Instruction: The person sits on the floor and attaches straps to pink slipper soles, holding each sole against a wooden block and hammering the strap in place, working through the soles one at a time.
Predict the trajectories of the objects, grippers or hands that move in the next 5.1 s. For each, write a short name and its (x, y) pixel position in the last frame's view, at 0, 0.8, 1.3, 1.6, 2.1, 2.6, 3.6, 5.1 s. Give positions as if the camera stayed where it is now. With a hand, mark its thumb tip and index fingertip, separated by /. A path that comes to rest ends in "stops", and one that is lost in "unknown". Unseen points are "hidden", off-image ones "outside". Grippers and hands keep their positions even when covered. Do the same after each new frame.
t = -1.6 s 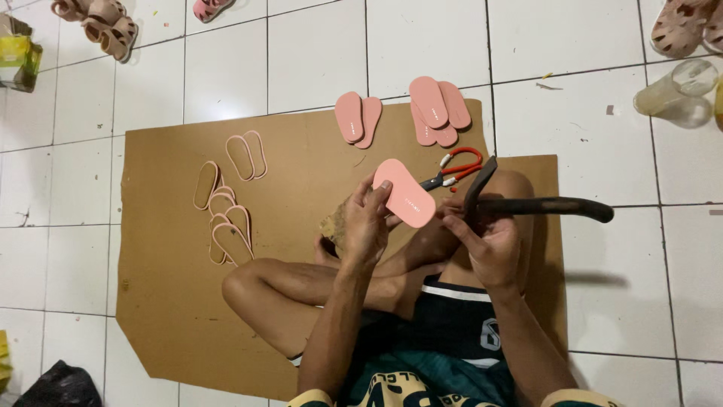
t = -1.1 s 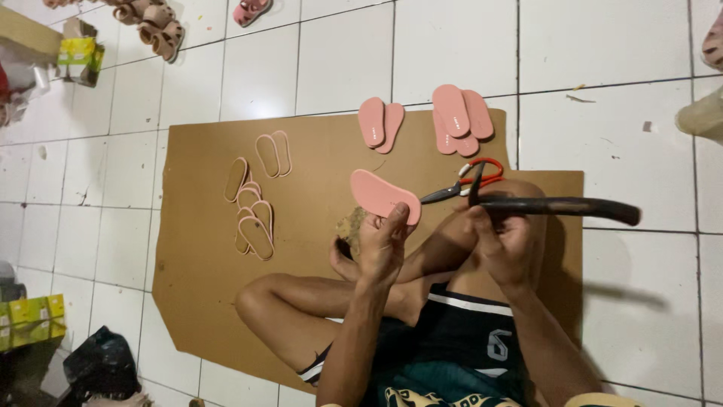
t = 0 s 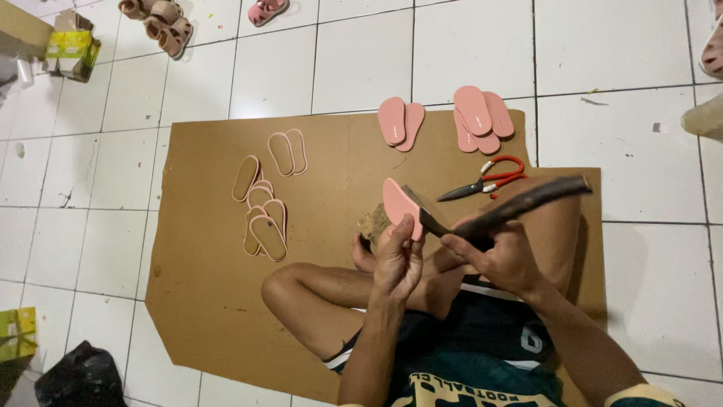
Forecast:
dark long-handled hammer: (508, 211) (510, 211) (522, 231) (501, 219) (506, 216) (533, 234) (459, 190) (474, 174)
pink slipper sole: (402, 209) (401, 221) (385, 139) stops
tan sole with pink rim: (280, 154) (280, 154) (280, 154) (280, 154) (280, 154) (285, 150) (380, 199) (409, 211)
left hand: (403, 219)/(412, 218) (421, 236)/(411, 226) (374, 175)/(350, 162) (356, 196)/(353, 199) (306, 174)/(293, 170) (305, 161)/(273, 156) (398, 206)/(395, 210) (405, 207)/(399, 194)
right hand: (453, 242)/(458, 236) (446, 237)/(455, 241) (475, 245)/(469, 251) (461, 236)/(458, 244) (469, 235)/(481, 250) (491, 249)/(514, 267) (420, 206)/(431, 210) (444, 193)/(456, 190)

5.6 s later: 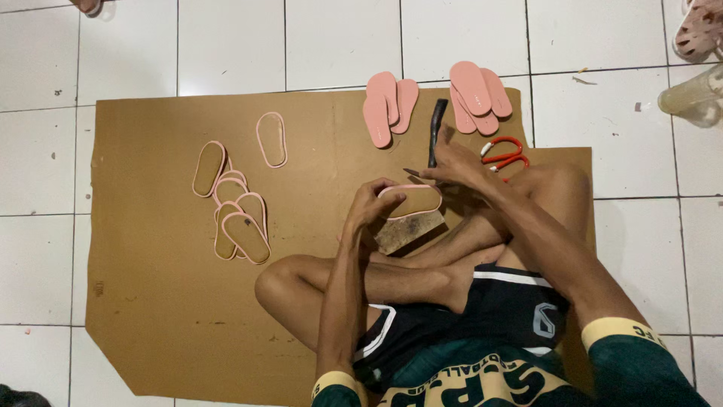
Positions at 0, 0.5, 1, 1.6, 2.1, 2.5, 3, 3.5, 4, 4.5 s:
dark long-handled hammer: (434, 140) (419, 147) (430, 148) (424, 154) (416, 161) (419, 152) (423, 155) (415, 160) (422, 152) (420, 161)
right hand: (420, 175)/(436, 136) (417, 187)/(431, 133) (424, 187)/(446, 136) (422, 192)/(438, 141) (422, 200)/(429, 149) (420, 190)/(430, 135) (426, 193)/(432, 137) (421, 197)/(423, 142) (416, 190)/(428, 132) (425, 199)/(428, 146)

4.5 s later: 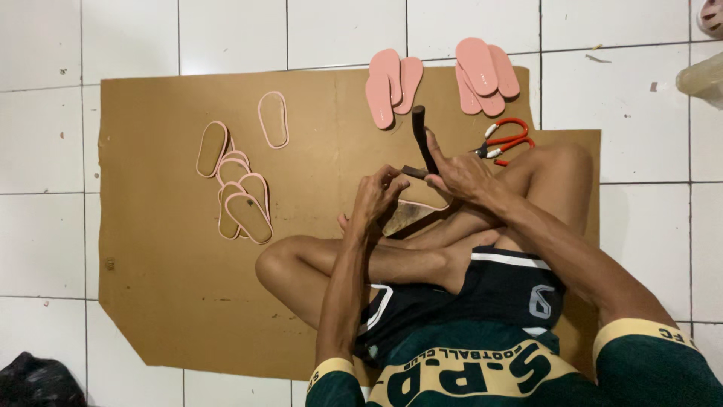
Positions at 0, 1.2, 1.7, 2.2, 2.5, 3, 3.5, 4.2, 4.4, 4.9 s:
tan sole with pink rim: (420, 192) (424, 194) (421, 195) (421, 201) (419, 199) (419, 202) (417, 202) (412, 205) stops

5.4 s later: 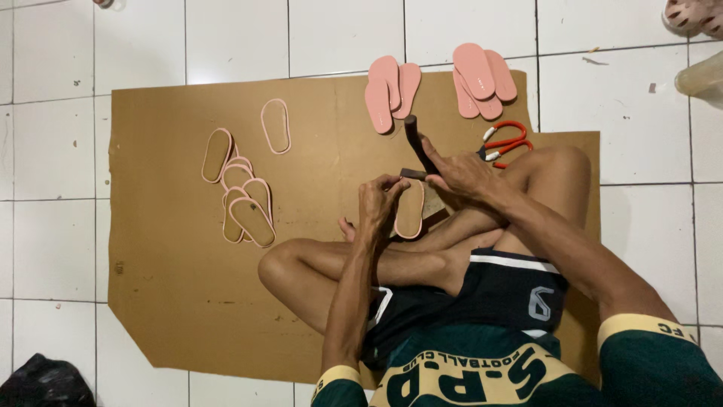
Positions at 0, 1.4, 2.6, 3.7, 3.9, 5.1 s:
dark long-handled hammer: (419, 148) (418, 138) (436, 137) (431, 139) (435, 132) (423, 147)
right hand: (429, 181)/(424, 131) (427, 171)/(420, 118) (415, 179)/(444, 144) (432, 173)/(441, 139) (438, 166)/(446, 134) (433, 171)/(436, 143)

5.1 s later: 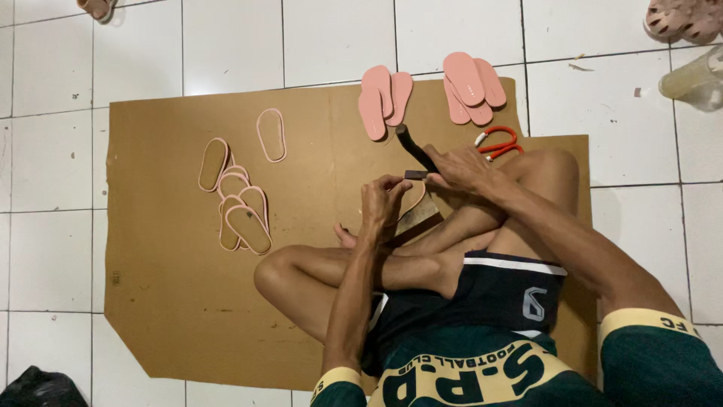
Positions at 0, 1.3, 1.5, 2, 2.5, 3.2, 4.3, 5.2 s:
dark long-handled hammer: (417, 153) (408, 145) (411, 149) (411, 155) (486, 158) (420, 135) (409, 155) (418, 147)
left hand: (407, 181)/(402, 179) (407, 186)/(398, 184) (407, 184)/(397, 182) (404, 187)/(396, 184) (391, 182)/(386, 172) (404, 182)/(397, 176) (406, 186)/(397, 184) (403, 186)/(396, 177)
right hand: (428, 177)/(430, 149) (418, 178)/(427, 148) (424, 177)/(432, 149) (418, 183)/(428, 159) (456, 171)/(477, 156) (412, 168)/(432, 137) (420, 182)/(427, 154) (421, 179)/(435, 151)

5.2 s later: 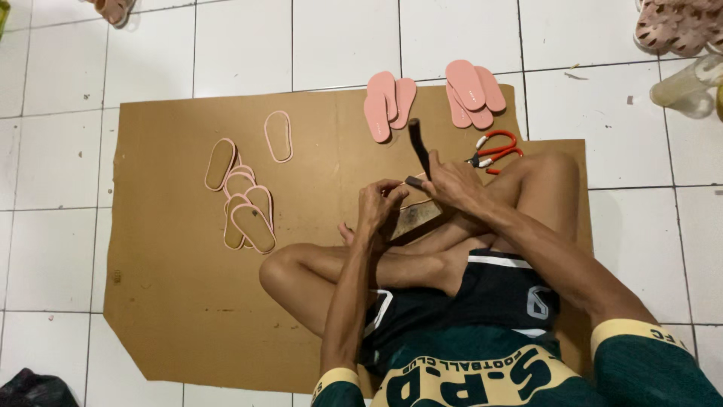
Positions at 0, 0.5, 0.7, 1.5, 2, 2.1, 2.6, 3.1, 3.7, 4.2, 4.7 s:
right hand: (423, 183)/(436, 156) (416, 180)/(427, 151) (418, 188)/(429, 161) (421, 182)/(436, 155) (420, 187)/(435, 157) (423, 182)/(442, 152) (418, 189)/(430, 156) (412, 183)/(425, 151) stops

